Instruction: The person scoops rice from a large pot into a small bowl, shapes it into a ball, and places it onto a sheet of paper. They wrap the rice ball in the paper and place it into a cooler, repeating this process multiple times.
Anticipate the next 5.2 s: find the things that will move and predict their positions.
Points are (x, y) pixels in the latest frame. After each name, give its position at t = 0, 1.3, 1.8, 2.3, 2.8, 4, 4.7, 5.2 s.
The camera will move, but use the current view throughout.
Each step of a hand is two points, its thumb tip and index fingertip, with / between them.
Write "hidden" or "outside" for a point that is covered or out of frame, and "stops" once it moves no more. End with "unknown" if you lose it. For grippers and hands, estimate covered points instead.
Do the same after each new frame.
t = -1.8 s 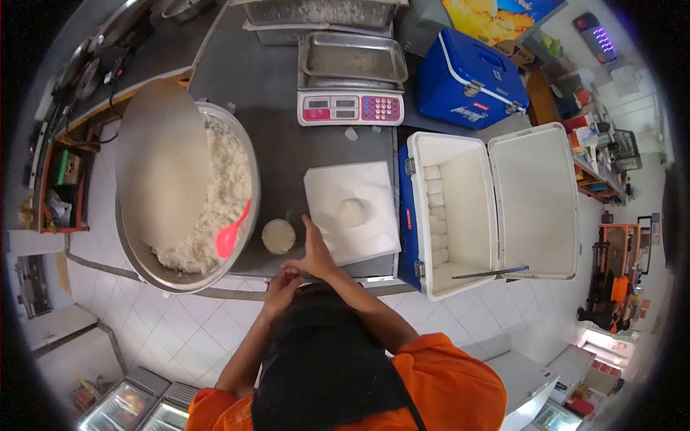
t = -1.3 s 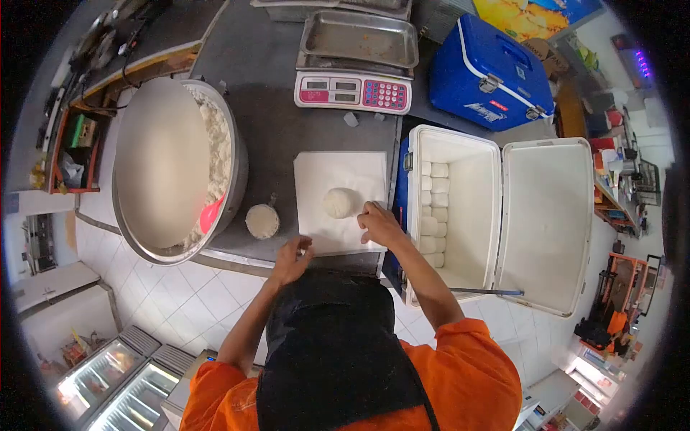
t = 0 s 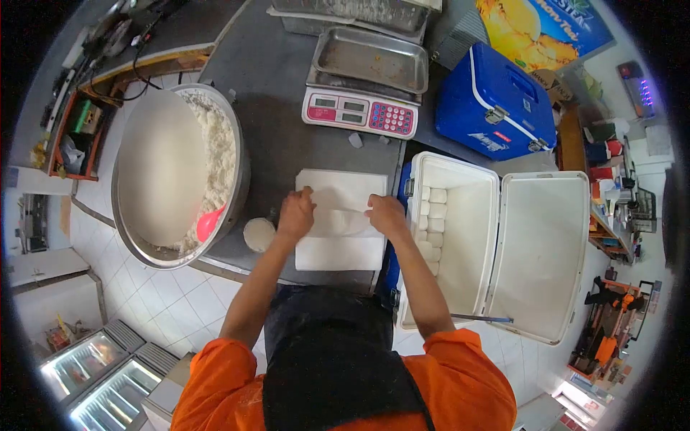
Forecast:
rice ball: (341, 219) hidden (339, 225) (338, 221) (337, 223) (430, 267) (420, 233) (423, 229)
white wrapping paper sheet: (341, 210) (338, 223) (339, 225) (338, 221) (337, 223) (430, 267) (420, 233) (423, 229)
left hand: (315, 213)/(310, 202) (322, 227)/(329, 215) (327, 235)/(327, 221) (318, 222)/(317, 206) (319, 230)/(323, 219) (427, 258)/(432, 260) (382, 284)/(389, 276) (319, 295)/(332, 289)
right hand: (364, 212)/(371, 209) (346, 240)/(345, 224) (349, 240)/(350, 229) (357, 224)/(362, 225) (349, 236)/(352, 219) (429, 282)/(444, 260) (420, 235)/(417, 225) (429, 215)/(433, 216)

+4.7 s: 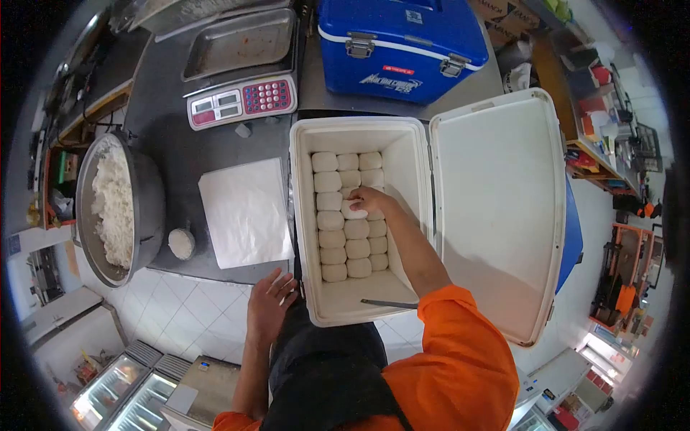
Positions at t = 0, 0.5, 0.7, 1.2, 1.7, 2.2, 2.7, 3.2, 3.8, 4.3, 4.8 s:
small round cup: (181, 244) (181, 244) (181, 244) (183, 243) (219, 217) (200, 221) (167, 294) (132, 298) (122, 292) (120, 290) (125, 287)
pink rice scoop: (138, 245) (138, 245) (138, 245) (138, 245) (138, 245) (138, 245) (136, 249) (175, 229) (144, 245) (137, 231) (126, 240)
left hand: (263, 280)/(280, 270) (219, 295)/(233, 287) (191, 292)/(200, 286) (177, 265)/(185, 262) (221, 216)/(220, 202) (208, 227)/(192, 210) (151, 295)/(163, 284) (121, 298)/(128, 288) (111, 288)/(118, 277) (108, 285)/(119, 280) (113, 284)/(127, 278)
right hand: (351, 210)/(349, 199) (358, 185)/(369, 184) (306, 190)/(315, 184) (186, 260)/(184, 225) (236, 275)/(268, 249) (264, 301)/(280, 282) (107, 252)/(106, 250) (144, 215)/(147, 213) (118, 257)/(122, 255) (110, 240)/(116, 234) (102, 256)/(106, 248)

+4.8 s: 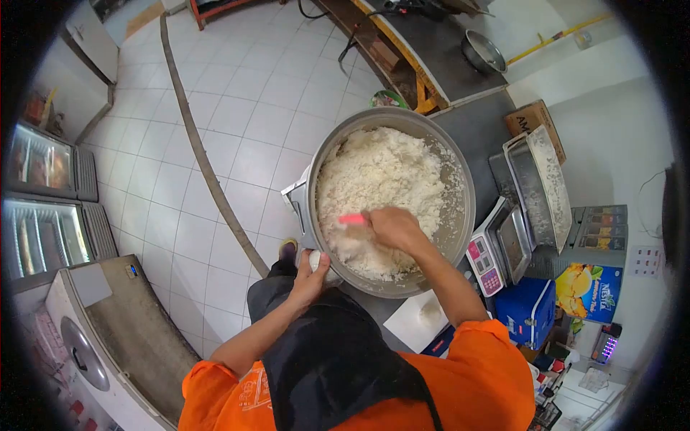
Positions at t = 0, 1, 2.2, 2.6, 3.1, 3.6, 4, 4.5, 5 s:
small round cup: (319, 264) (322, 266) (387, 224) (375, 214) (307, 281) (390, 238) (398, 232) (401, 233) (397, 238)
pink rice scoop: (353, 219) (367, 240) (389, 219) (417, 225) (350, 253) (399, 225) (401, 228) (396, 244) (399, 231)
left hand: (323, 253)/(321, 251) (322, 253)/(321, 251) (383, 205)/(397, 210) (366, 192)/(380, 195) (281, 263)/(307, 260) (374, 218)/(390, 222) (390, 209)/(403, 218) (399, 211)/(409, 218) (397, 215)/(404, 220)
right hand: (366, 229)/(370, 224) (389, 253)/(389, 244) (398, 255)/(411, 235) (442, 258)/(442, 237) (366, 262)/(361, 262) (421, 252)/(419, 237) (423, 262)/(426, 247) (416, 261)/(414, 264) (424, 255)/(425, 262)

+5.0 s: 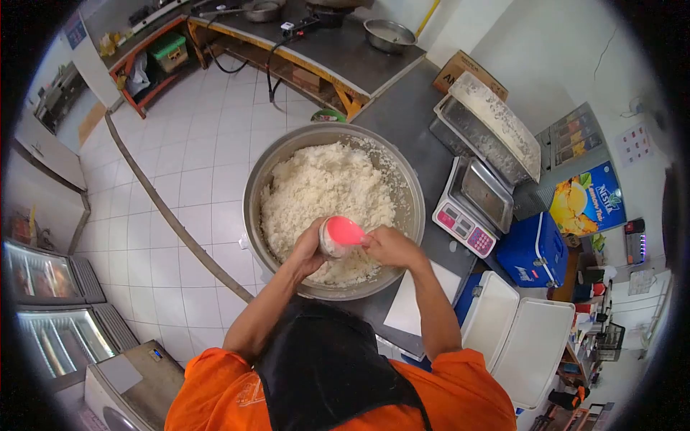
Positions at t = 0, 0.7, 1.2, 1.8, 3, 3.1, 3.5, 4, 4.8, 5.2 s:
small round cup: (337, 238) (395, 311) (379, 287) stops
pink rice scoop: (346, 232) (371, 246) stops
white wrapping paper sheet: (418, 301) (418, 301) (418, 301) (418, 301) (418, 301) (429, 299) (420, 292) (430, 283) (435, 298) (432, 300)
left hand: (328, 217)/(340, 219) (384, 295)/(399, 307) (387, 325)/(388, 332) (398, 324)/(402, 327) (416, 316)/(416, 306) (419, 309)/(419, 305) (417, 284)/(419, 279) (431, 321)/(437, 305) (443, 280)/(459, 273) (425, 299)/(432, 294)
right hand: (362, 243)/(371, 249) (377, 324)/(434, 305) (397, 298)/(421, 286) (446, 245)/(444, 246) (436, 321)/(436, 321) (448, 319)/(448, 315) (443, 297)/(445, 292) (444, 288)/(443, 282) (436, 312)/(437, 305) (432, 311)/(433, 304)

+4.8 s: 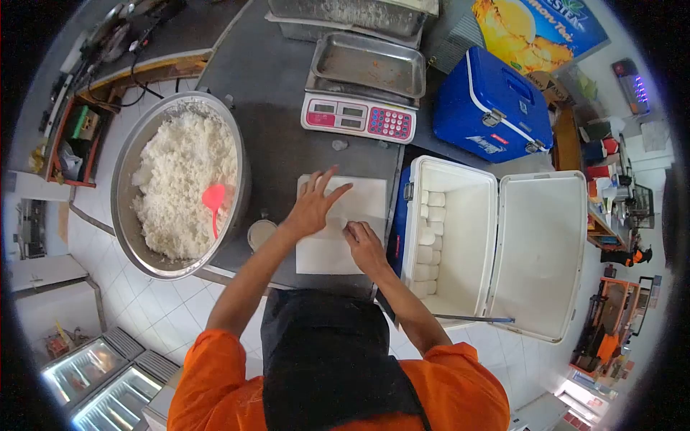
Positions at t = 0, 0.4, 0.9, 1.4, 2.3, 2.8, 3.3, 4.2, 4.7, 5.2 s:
small round cup: (261, 234) (261, 234) (261, 234) (261, 234) (261, 234) (261, 234) (261, 234) (261, 234) (261, 234) (322, 237)
rice ball: hidden hidden (339, 228) (341, 225) (361, 252) (456, 239) (423, 220) (425, 236) hidden hidden
white wrapping paper sheet: (340, 223) (340, 227) (339, 228) (341, 225) (360, 252) (456, 239) (424, 220) (425, 236) hidden hidden
left hand: (325, 199)/(340, 181) (307, 234)/(315, 223) (324, 247)/(323, 234) (322, 227)/(322, 218) (349, 239)/(362, 246) (437, 236)/(444, 240) (430, 248)/(429, 236) (444, 252)/(440, 239) (274, 293)/(273, 287) (310, 220)/(322, 218)
right hand: (350, 240)/(348, 230) (345, 240)/(346, 231) (358, 239)/(360, 227) (361, 225)/(357, 215) (351, 269)/(376, 240) (465, 248)/(470, 228) (418, 217)/(413, 208) (484, 211)/(480, 207) (263, 262)/(272, 218) (317, 273)/(356, 237)

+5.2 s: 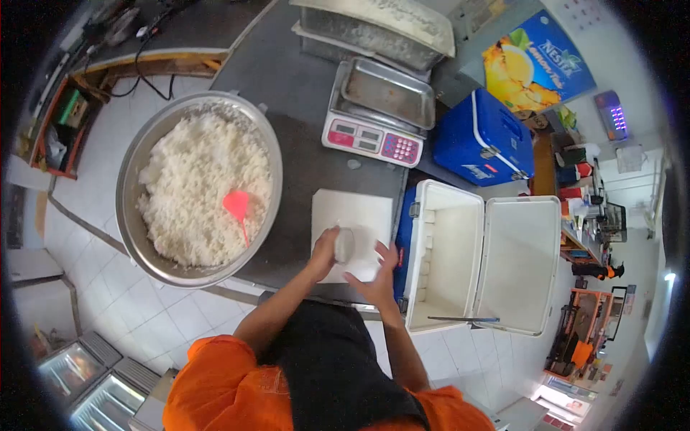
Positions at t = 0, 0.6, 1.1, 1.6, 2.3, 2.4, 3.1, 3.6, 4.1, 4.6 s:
small round cup: (343, 245) (316, 266) (198, 292) (144, 275) (159, 275) (160, 274) (125, 271) (197, 206) (128, 264) (144, 301)
pink rice scoop: (237, 207) (237, 207) (227, 203) (163, 228) (180, 240) (178, 242) (183, 222) (184, 207) (199, 251) (213, 252)
left hand: (338, 229)/(344, 227) (328, 265)/(317, 247) (171, 296)/(188, 280) (125, 270)/(132, 264) (143, 267)/(152, 261) (144, 268)/(154, 262) (104, 276)/(110, 263) (171, 194)/(184, 188) (106, 266)/(114, 249) (126, 303)/(129, 289)
right hand: (347, 276)/(384, 245) (366, 272)/(373, 263) (231, 206)/(236, 199) (169, 234)/(178, 227) (189, 243)/(196, 245) (189, 237)/(195, 236) (187, 227)/(187, 229) (203, 224)/(194, 203) (209, 241)/(204, 234) (225, 245)/(226, 248)

